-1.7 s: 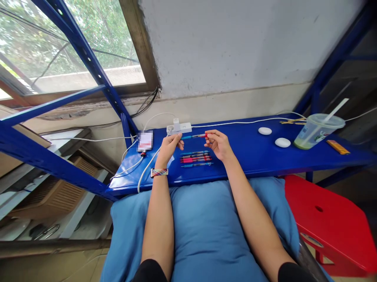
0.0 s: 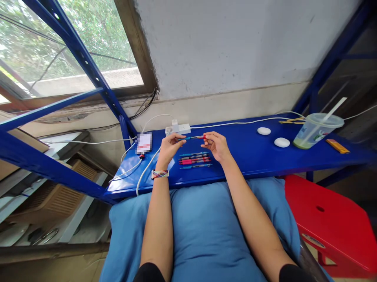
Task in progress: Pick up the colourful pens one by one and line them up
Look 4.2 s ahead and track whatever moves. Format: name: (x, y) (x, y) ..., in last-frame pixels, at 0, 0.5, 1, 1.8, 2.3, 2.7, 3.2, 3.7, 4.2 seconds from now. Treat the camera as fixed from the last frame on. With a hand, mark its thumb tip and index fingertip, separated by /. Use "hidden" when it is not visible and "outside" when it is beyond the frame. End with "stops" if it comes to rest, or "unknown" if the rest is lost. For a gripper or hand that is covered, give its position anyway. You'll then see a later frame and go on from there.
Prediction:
right hand: (204, 136)/(207, 135) (207, 134)/(205, 132) (210, 131)/(201, 127) (210, 133)/(205, 128) stops

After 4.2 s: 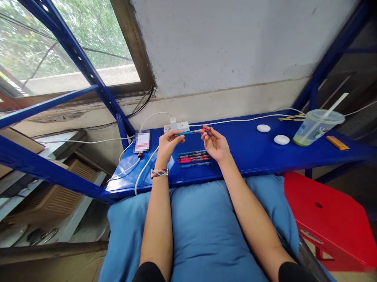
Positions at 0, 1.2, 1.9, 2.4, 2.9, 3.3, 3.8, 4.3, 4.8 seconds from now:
blue pen with red top: (193, 132) (192, 151) stops
blue pen: (195, 164) (195, 164) (192, 165) (193, 154) (193, 139) (193, 138) (192, 136) stops
left hand: (185, 137)/(184, 133) (185, 152)/(188, 152) (185, 149)/(187, 150) (186, 142)/(188, 145) (188, 142)/(186, 140) (187, 141)/(186, 140) (184, 136)/(184, 138) (182, 134)/(181, 135) (179, 135)/(178, 133)
right hand: (209, 129)/(204, 124) (202, 148)/(199, 150) (195, 163)/(195, 164) (196, 158)/(194, 158) (200, 134)/(200, 138) (203, 134)/(203, 134) (202, 134)/(202, 133) (203, 133)/(204, 133) (211, 128)/(213, 130)

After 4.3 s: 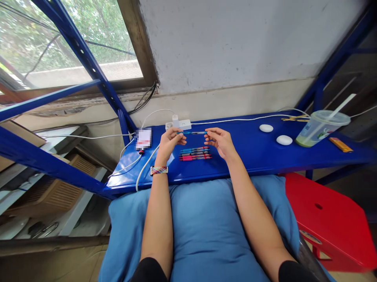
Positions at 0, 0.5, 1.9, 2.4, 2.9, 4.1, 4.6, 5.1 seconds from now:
right hand: (206, 131)/(206, 131) (214, 127)/(216, 129) (208, 128)/(210, 131) (208, 129)/(210, 130) (209, 130)/(208, 126) (212, 128)/(209, 123) (214, 128)/(210, 124) (215, 129)/(212, 125)

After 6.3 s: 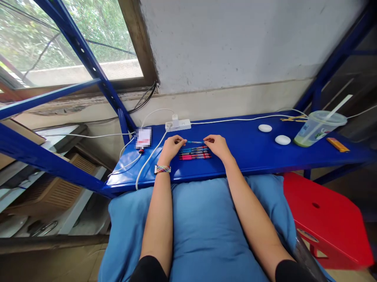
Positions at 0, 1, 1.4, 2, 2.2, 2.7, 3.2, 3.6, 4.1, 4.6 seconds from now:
pink pen: (195, 157) (195, 157) (195, 157) (195, 157) (195, 157) (195, 159) (193, 147) (194, 141) stops
left hand: (187, 140)/(185, 144) (185, 144)/(185, 145) (186, 137)/(188, 139) (185, 141)/(189, 144) (186, 143)/(189, 145) (185, 141)/(187, 143) (193, 143)/(194, 148) (191, 141)/(191, 141) (186, 137)/(188, 143) (187, 136)/(188, 139)
right hand: (206, 142)/(203, 141) (207, 144)/(203, 144) (204, 140)/(199, 136) (203, 143)/(198, 143) (198, 151)/(196, 153) (198, 163)/(196, 162) (199, 151)/(198, 151) (203, 136)/(204, 139) (201, 136)/(203, 138) (203, 135)/(204, 135)

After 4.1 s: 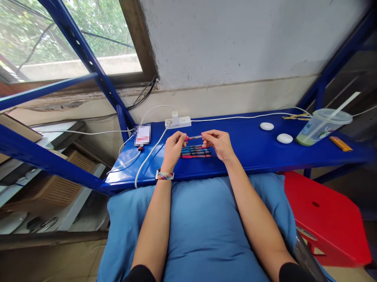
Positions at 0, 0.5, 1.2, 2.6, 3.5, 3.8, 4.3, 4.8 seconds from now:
left hand: (187, 135)/(188, 141) (188, 133)/(188, 137) (186, 133)/(185, 136) (184, 135)/(181, 133) (180, 134)/(177, 131) (180, 134)/(177, 131) (185, 134)/(182, 133) (188, 134)/(185, 131)
right hand: (202, 134)/(203, 135) (204, 133)/(205, 132) (207, 132)/(209, 131) (210, 131)/(212, 130) (216, 130)/(217, 128) (216, 129)/(217, 128) (210, 132)/(211, 131) (208, 132)/(210, 131)

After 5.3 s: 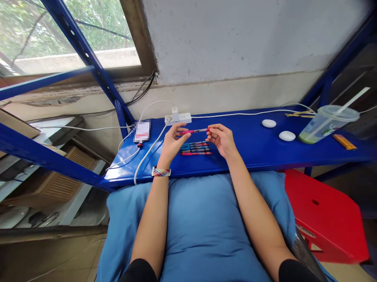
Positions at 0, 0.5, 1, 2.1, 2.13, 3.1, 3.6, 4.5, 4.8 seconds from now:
pink pen: (195, 131) (195, 131) (196, 128) (196, 128) (196, 128) (195, 132) (192, 140) stops
left hand: (190, 134)/(188, 126) (189, 133)/(187, 128) (188, 131)/(184, 128) (187, 131)/(182, 129) (188, 131)/(182, 129) (184, 133)/(184, 132) (180, 141)/(182, 141) (187, 133)/(189, 131) (186, 135)/(189, 134)
right hand: (209, 129)/(210, 128) (209, 129)/(211, 128) (214, 126)/(207, 122) (214, 127)/(211, 122) (214, 127)/(211, 122) (208, 132)/(206, 131) (207, 139)/(201, 139) (206, 135)/(200, 131) (205, 135)/(200, 132)

